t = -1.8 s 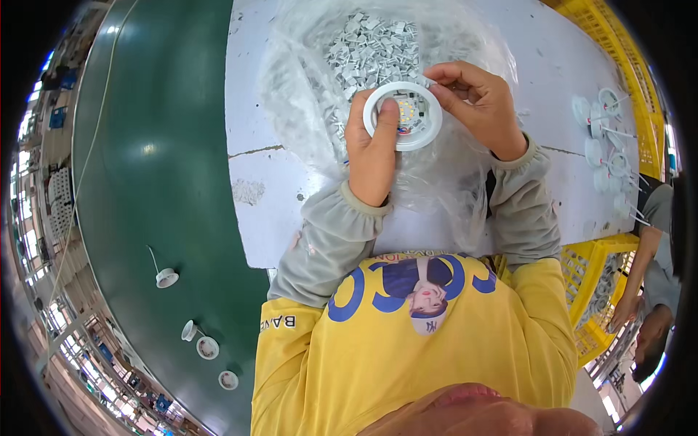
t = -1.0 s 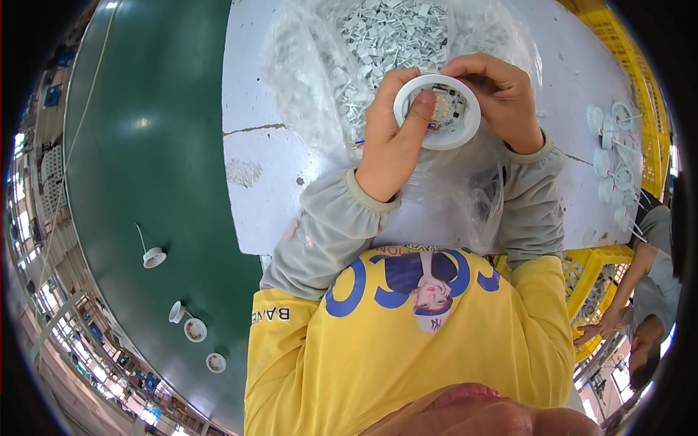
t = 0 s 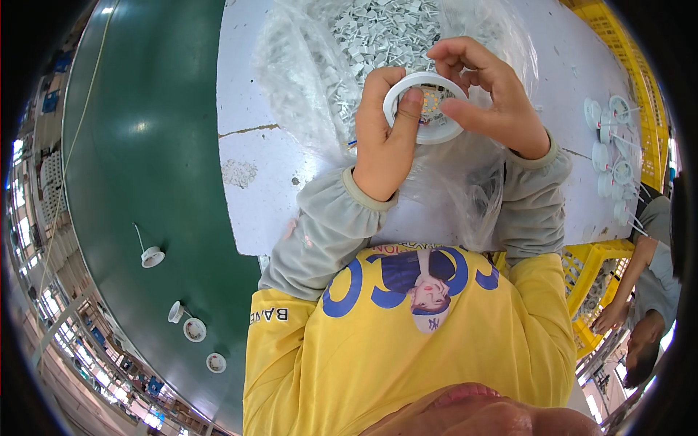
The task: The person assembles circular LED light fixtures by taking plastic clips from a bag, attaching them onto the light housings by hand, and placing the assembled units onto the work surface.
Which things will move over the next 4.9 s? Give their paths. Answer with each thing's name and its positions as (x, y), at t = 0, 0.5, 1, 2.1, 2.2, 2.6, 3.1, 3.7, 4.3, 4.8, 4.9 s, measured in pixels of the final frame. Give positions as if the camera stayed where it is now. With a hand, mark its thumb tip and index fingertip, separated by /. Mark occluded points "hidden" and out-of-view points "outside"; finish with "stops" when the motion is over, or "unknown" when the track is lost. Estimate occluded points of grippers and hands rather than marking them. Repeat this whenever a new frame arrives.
round white LED light housing: (426, 108) (430, 108) (429, 108) (424, 103) (426, 103) (416, 105) (400, 172) (390, 155) (377, 144) (382, 150) (390, 155)
left hand: (418, 92)/(412, 84) (418, 92)/(415, 85) (418, 94)/(416, 82) (416, 85)/(408, 77) (417, 90)/(410, 80) (397, 90)/(400, 84) (338, 104)/(411, 103) (362, 87)/(400, 88) (328, 86)/(391, 93) (338, 89)/(392, 95) (336, 91)/(382, 92)
right hand: (455, 98)/(437, 61) (442, 99)/(436, 85) (438, 97)/(435, 87) (438, 91)/(429, 83) (448, 89)/(431, 78) (445, 97)/(427, 83) (450, 166)/(431, 133) (438, 156)/(431, 125) (419, 187)/(431, 130) (430, 173)/(437, 143) (441, 163)/(449, 141)

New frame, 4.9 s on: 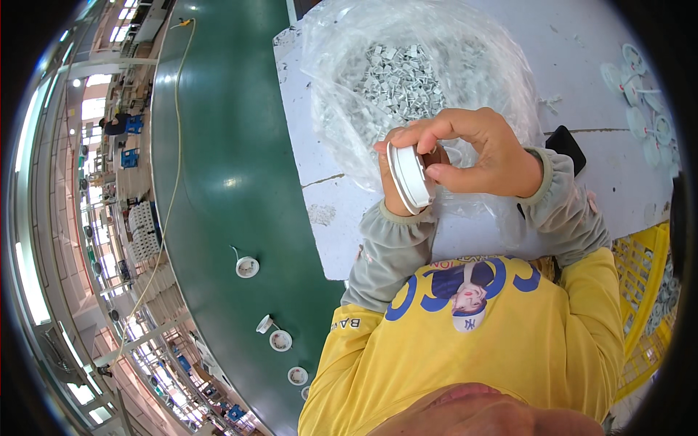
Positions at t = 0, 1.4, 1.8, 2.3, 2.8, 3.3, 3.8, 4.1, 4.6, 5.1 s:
round white LED light housing: (246, 267) (246, 267) (246, 267) (246, 267) (246, 249) (281, 217) (492, 156) (538, 144) (550, 125) (561, 151)
left hand: (368, 139)/(400, 130) (408, 122)/(423, 116) (388, 127)/(402, 121) (269, 230)/(261, 231) (246, 247)/(234, 246) (266, 211)/(261, 203) (422, 117)/(435, 100) (469, 125)/(483, 95) (514, 152)/(492, 100) (557, 200)/(519, 118)
right hand: (435, 173)/(434, 155) (652, 300)/(655, 297) unknown

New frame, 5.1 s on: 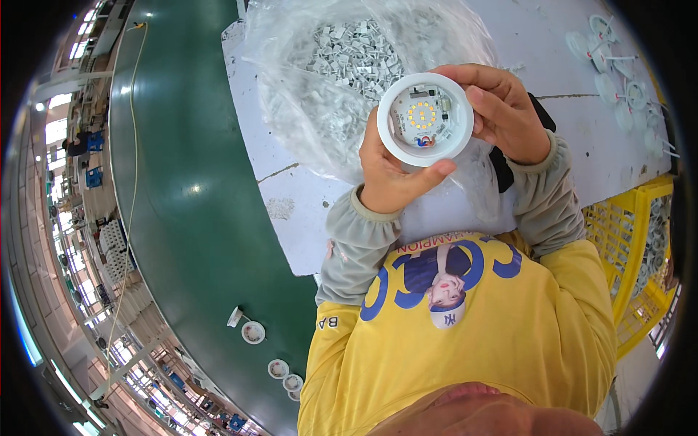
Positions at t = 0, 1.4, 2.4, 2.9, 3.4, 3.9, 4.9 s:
round white LED light housing: (425, 119) (429, 115) (439, 124) (436, 117) (411, 124) (417, 143) (409, 139)
left hand: (456, 168)/(408, 95) (462, 167)/(414, 94) (472, 172)/(425, 104) (474, 169)/(421, 100) (401, 118)/(408, 102) (404, 126)/(407, 108) (407, 129)/(406, 121)
right hand: (468, 86)/(432, 79) (473, 89)/(444, 80) (477, 96)/(452, 82) (471, 91)/(451, 79) (438, 95)/(422, 76) (445, 104)/(439, 79) (461, 77)/(441, 69)

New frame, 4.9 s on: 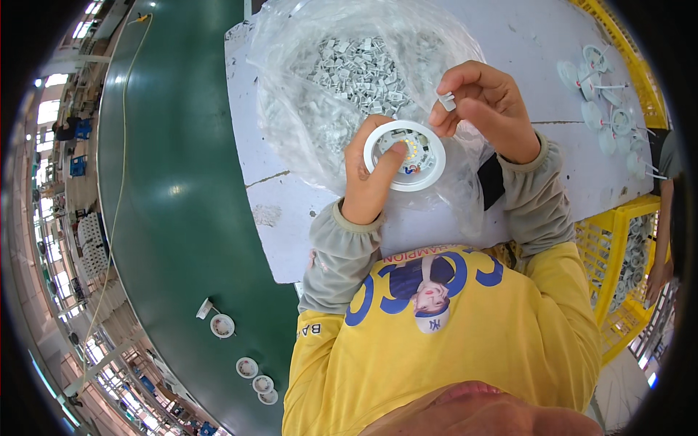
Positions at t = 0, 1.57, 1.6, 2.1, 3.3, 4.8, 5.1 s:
round white LED light housing: (405, 156) (420, 152) (421, 153) (428, 154) (421, 150) (407, 137) (369, 151)
small white plastic clip: (446, 101) (426, 109) (426, 110) (413, 115) hidden hidden hidden
left hand: (401, 146)/(400, 138) (421, 146)/(403, 113) (422, 146)/(404, 112) (424, 142)/(412, 125) (419, 140)/(407, 127) (391, 130)/(399, 122) (341, 140)/(369, 129)
right hand: (458, 103)/(440, 93) (436, 111)/(431, 103) (436, 112)/(431, 104) (434, 121)/(423, 110) (437, 131)/(414, 100) (413, 127)/(403, 95) (421, 170)/(384, 129)

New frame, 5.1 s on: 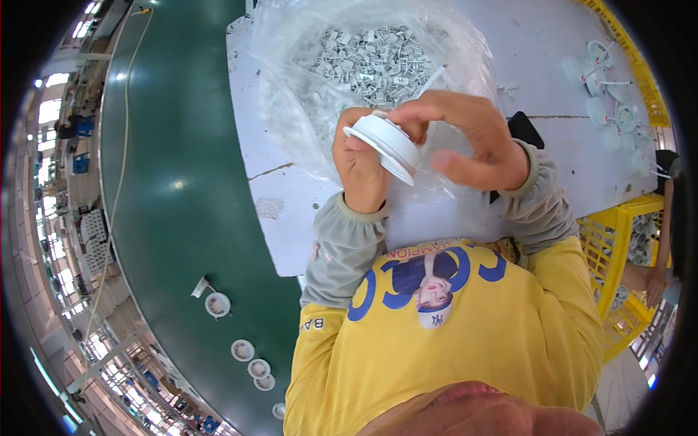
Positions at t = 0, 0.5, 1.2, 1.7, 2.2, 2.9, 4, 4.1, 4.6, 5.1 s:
round white LED light housing: (384, 145) (402, 176) (382, 170) (371, 167) (388, 173) (381, 164) (660, 204) hidden hidden hidden
left hand: (355, 133)/(382, 122) (425, 149)/(418, 127) (401, 134)/(404, 130) (404, 141)/(398, 138) (418, 147)/(411, 144) (388, 131)/(394, 134) (383, 128)/(413, 120) (395, 122)/(418, 114) (232, 222)/(235, 212) (218, 300)/(208, 308)
right hand: (436, 166)/(401, 124) (434, 164)/(411, 140) (427, 185)/(411, 141) (400, 196)/(400, 157) (426, 183)/(420, 152) (411, 203)/(403, 150) (652, 237)/(654, 233) (629, 263)/(634, 259) (608, 117)/(609, 107) (654, 143)/(651, 131)

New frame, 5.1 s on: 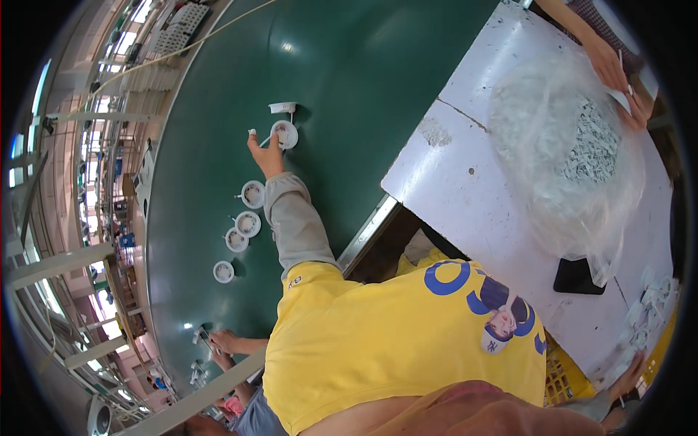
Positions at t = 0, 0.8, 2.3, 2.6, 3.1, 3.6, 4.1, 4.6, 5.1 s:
round white LED light housing: (284, 135) (428, 96) (567, 147) (574, 159) (585, 188) (584, 201) (579, 215) (577, 223) (570, 230)
small white plastic clip: hidden hidden (605, 187) (597, 191) (580, 201) (608, 209) (605, 223) (580, 204) (573, 205)
left hand: (273, 134)/(254, 132) (409, 68)/(420, 58) (531, 121)/(528, 100) (542, 137)/(541, 121) (569, 185)/(574, 150) (560, 182)/(563, 173) (559, 202)/(560, 195) (566, 216)/(568, 200) (568, 227)/(568, 211)
right hand: (640, 359)/(643, 352) (584, 177)/(585, 162) (614, 183)/(605, 177) (568, 196)/(570, 173) (575, 213)/(576, 192) (610, 216)/(601, 190) (609, 230)/(607, 215) (583, 212)/(586, 202) (577, 223)/(578, 214)

